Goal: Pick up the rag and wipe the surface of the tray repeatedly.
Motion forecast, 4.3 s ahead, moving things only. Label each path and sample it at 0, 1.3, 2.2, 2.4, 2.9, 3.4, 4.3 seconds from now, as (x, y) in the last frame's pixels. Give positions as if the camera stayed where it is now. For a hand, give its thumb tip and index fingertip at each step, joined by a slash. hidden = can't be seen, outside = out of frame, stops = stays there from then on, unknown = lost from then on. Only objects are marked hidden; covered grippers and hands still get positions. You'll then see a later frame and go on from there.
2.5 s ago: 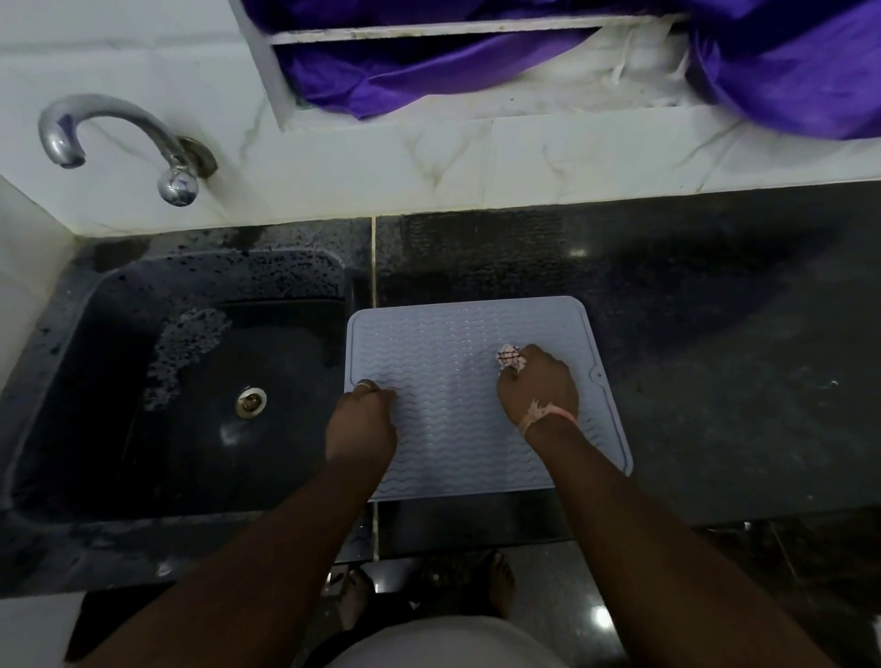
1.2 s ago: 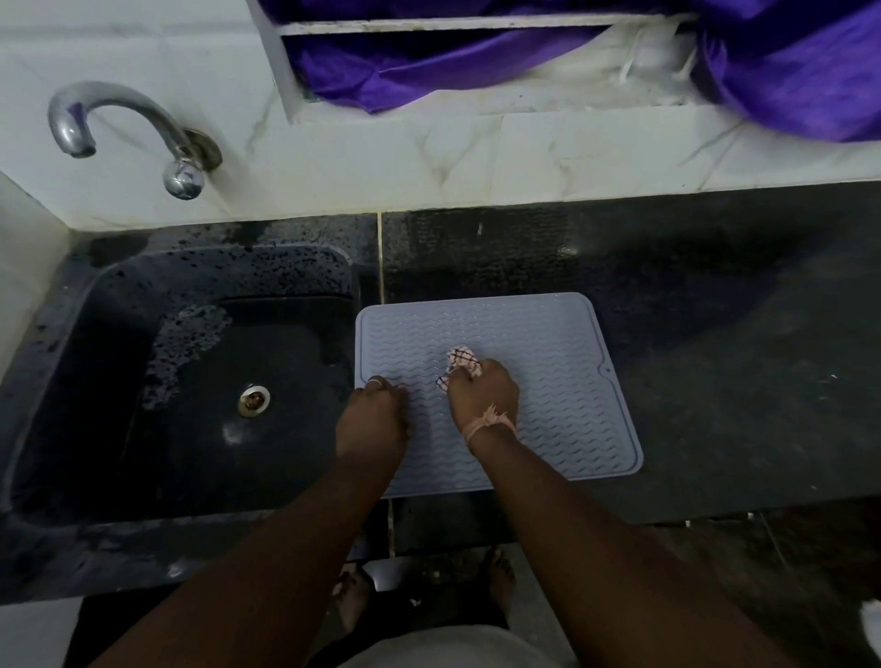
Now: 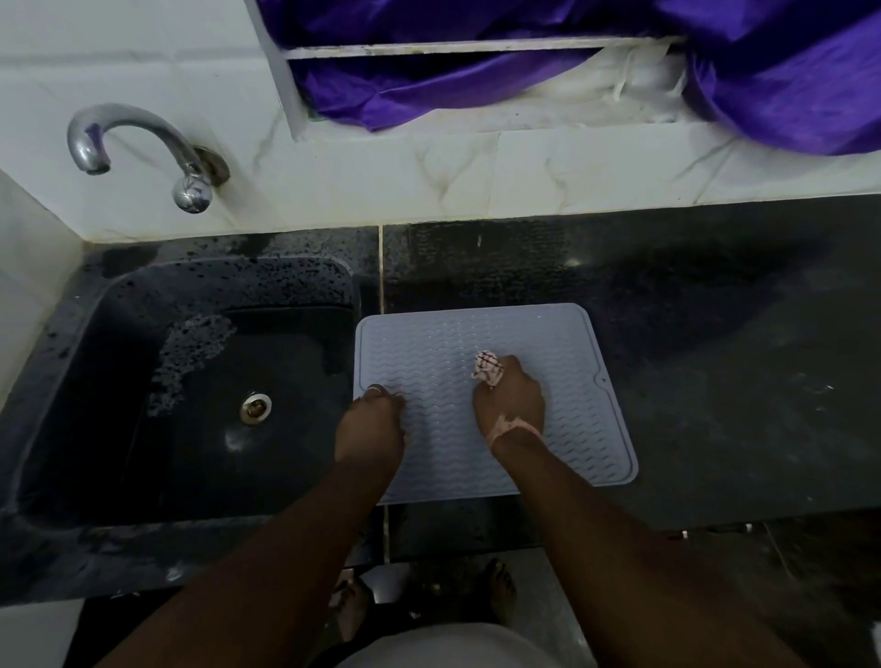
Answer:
checkered rag: (487, 368) (515, 350) (524, 355) (484, 367) (548, 317) (485, 364) (495, 361)
right hand: (487, 380)/(494, 377) (501, 356)/(514, 347) (522, 367)/(530, 361) (492, 374)/(494, 372) (559, 334)/(567, 318) (491, 372)/(498, 366) (510, 371)/(513, 348)

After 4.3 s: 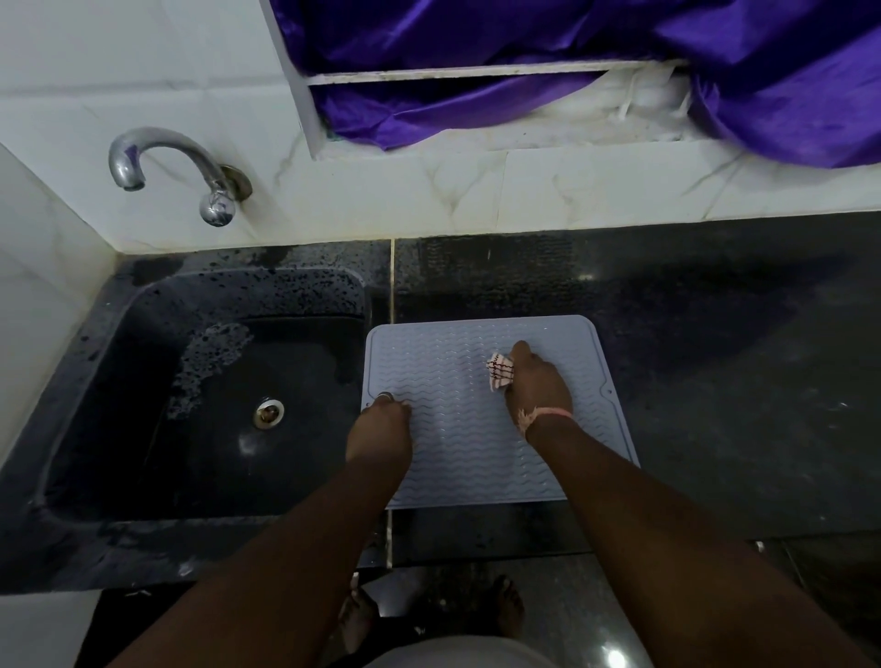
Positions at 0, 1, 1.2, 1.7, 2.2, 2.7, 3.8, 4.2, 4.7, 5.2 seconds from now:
checkered rag: (500, 370) (580, 388) (569, 387) (560, 369) (484, 372) (589, 356) (453, 383) (387, 400) (514, 376) (380, 396)
left hand: (400, 428)/(405, 403) (399, 420)/(406, 414) (400, 418)/(406, 414) (404, 429)/(408, 407) (407, 438)/(408, 402) (411, 441)/(406, 399) (374, 423)/(378, 395) (368, 424)/(367, 411) (372, 433)/(361, 393) (366, 423)/(363, 411)
right hand: (515, 381)/(517, 358) (585, 365)/(577, 361) (583, 370)/(592, 346) (567, 383)/(570, 366) (482, 375)/(491, 374) (589, 358)/(593, 351) (453, 393)/(460, 375) (382, 389)/(384, 383) (504, 380)/(515, 383) (384, 373)/(379, 374)

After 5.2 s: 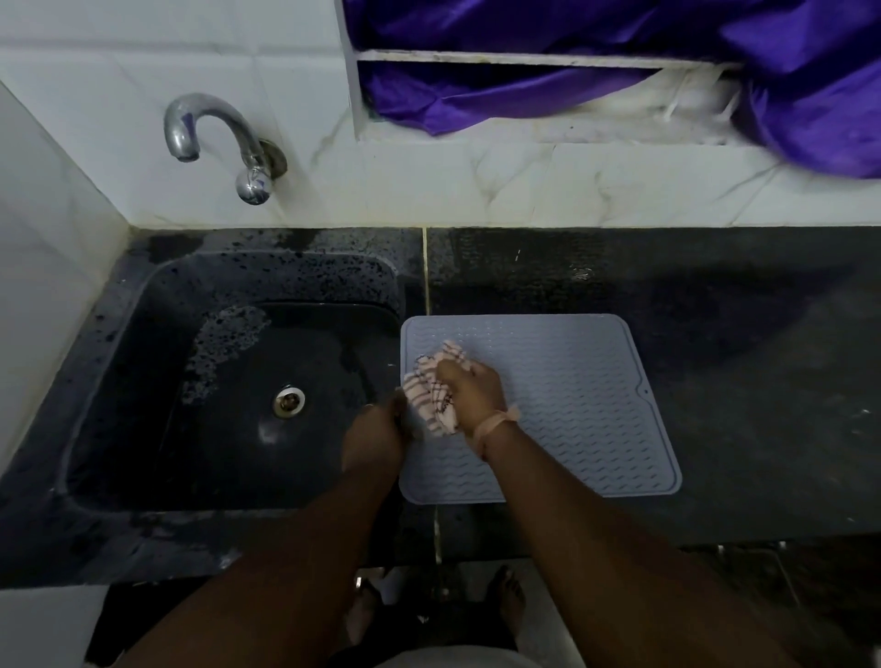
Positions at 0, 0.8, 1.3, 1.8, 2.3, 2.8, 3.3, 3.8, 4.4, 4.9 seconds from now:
checkered rag: (432, 388) (411, 401) (491, 383) (442, 401) (430, 402) (421, 383) (510, 411) (551, 411) (607, 399) (613, 390)
left hand: (409, 415)/(404, 403) (404, 419)/(408, 409) (406, 429)/(401, 393) (407, 423)/(412, 393) (395, 438)/(394, 428) (384, 432)/(389, 423) (469, 380)/(474, 386) (499, 391)/(503, 394) (398, 398)/(394, 393) (415, 398)/(404, 387)
right hand: (436, 365)/(431, 365) (404, 376)/(402, 374) (487, 385)/(491, 396) (438, 377)/(442, 395) (428, 374)/(426, 387) (416, 355)/(394, 359) (505, 370)/(478, 379) (544, 382)/(559, 387) (636, 382)/(641, 391) (593, 388)/(626, 380)

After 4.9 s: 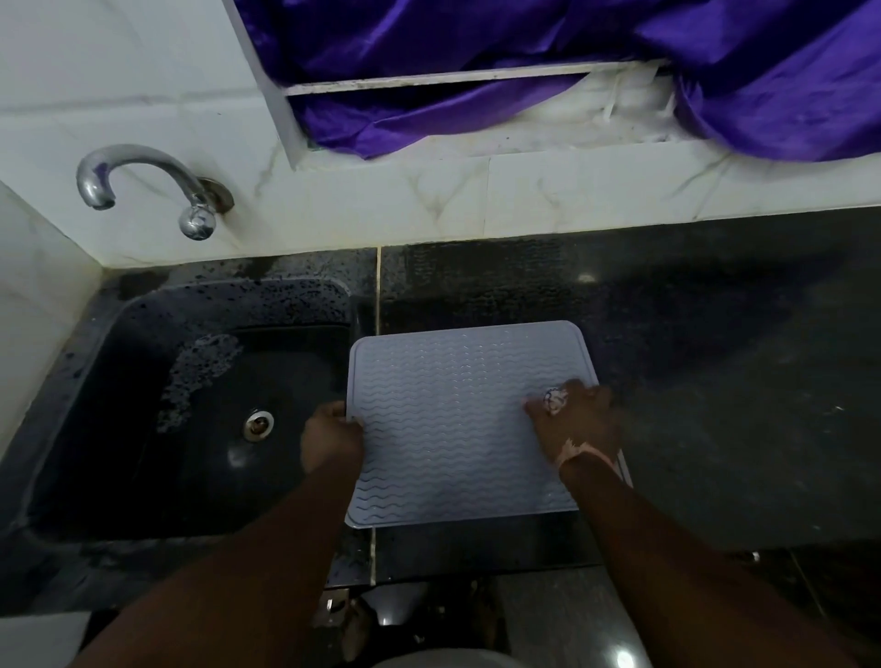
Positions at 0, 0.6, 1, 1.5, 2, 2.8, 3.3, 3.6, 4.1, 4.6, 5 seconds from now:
checkered rag: (555, 401) (537, 372) (486, 381) (408, 389) (342, 389) (558, 388) (536, 363) (478, 377) (422, 381) (374, 378) (346, 383)
left hand: (358, 419)/(348, 409) (357, 419)/(358, 392) (362, 420)/(360, 393) (365, 421)/(359, 394) (348, 393)/(352, 387) (382, 409)/(394, 394) (388, 410)/(397, 391) (390, 409)/(398, 387) (373, 426)/(390, 390) (371, 424)/(383, 403) (366, 429)/(364, 418)
right hand: (533, 400)/(570, 390) (543, 376)/(548, 376) (493, 389)/(494, 378) (414, 394)/(410, 381) (339, 395)/(342, 385) (549, 365)/(555, 364) (547, 375)/(542, 371) (488, 382)/(484, 382) (429, 384)/(426, 384) (376, 381)/(372, 380) (343, 385)/(341, 390)

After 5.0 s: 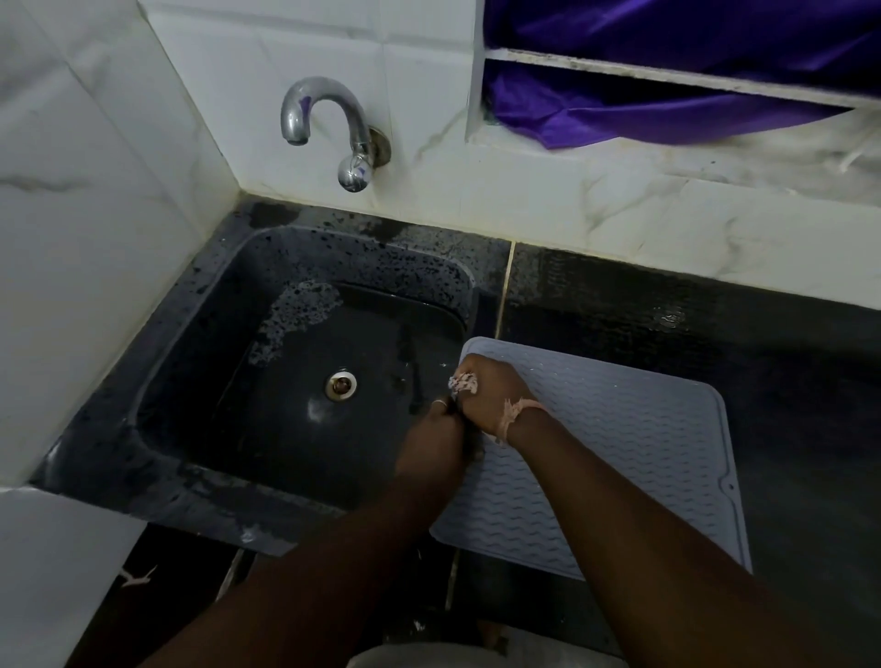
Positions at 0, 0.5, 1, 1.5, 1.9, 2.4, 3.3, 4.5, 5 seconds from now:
checkered rag: (463, 384) (628, 427) (733, 415) (654, 416) (593, 414) (565, 401) (467, 381) (631, 457) (695, 423)
left hand: (473, 440)/(472, 426) (477, 424)/(476, 394) (517, 448)/(517, 405) (517, 451)/(516, 409) (516, 452)/(518, 410) (522, 454)/(462, 378) (518, 457)/(455, 381) (513, 447)/(520, 392) (510, 449)/(528, 391)
right hand: (459, 386)/(455, 390) (626, 399)/(624, 398) (733, 431)/(743, 419) (668, 433)/(667, 425) (611, 426)/(604, 423) (576, 410)/(571, 401) (467, 386)/(468, 373) (626, 478)/(631, 431) (705, 429)/(698, 426)

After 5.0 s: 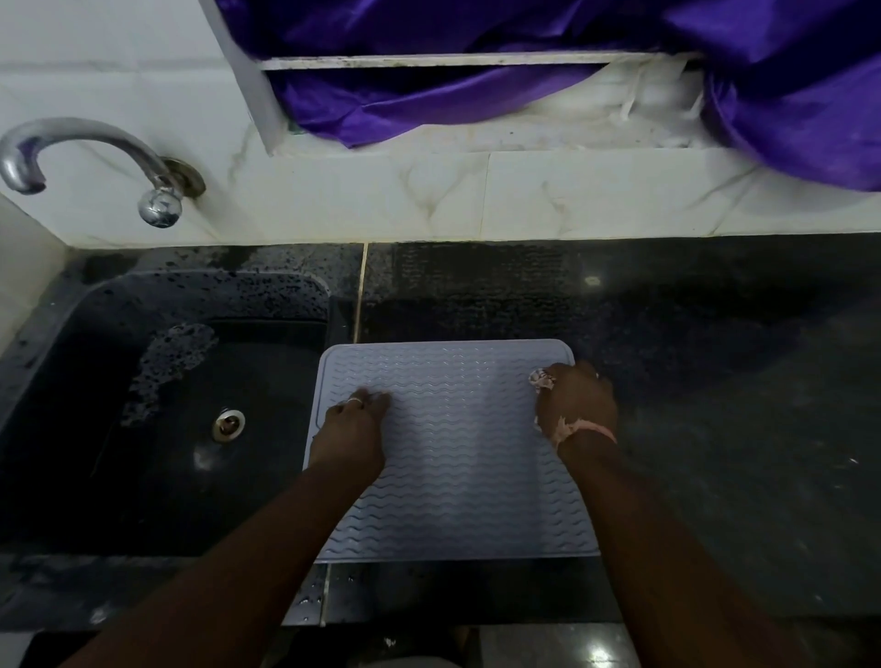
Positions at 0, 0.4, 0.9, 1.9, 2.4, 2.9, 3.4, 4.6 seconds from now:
checkered rag: (542, 380) (480, 384) (403, 390) (356, 372) (545, 372) (489, 378) (411, 374) (412, 385)
left hand: (373, 450)/(385, 389) (373, 446)/(385, 387) (376, 457)/(364, 389) (377, 450)/(323, 390) (381, 460)/(370, 377) stops
right hand: (549, 384)/(547, 382) (491, 389)/(484, 380) (412, 392)/(407, 384) (346, 367)/(346, 359) (547, 368)/(557, 370) (497, 380)/(504, 384) (415, 375)/(422, 378) (421, 363)/(420, 376)

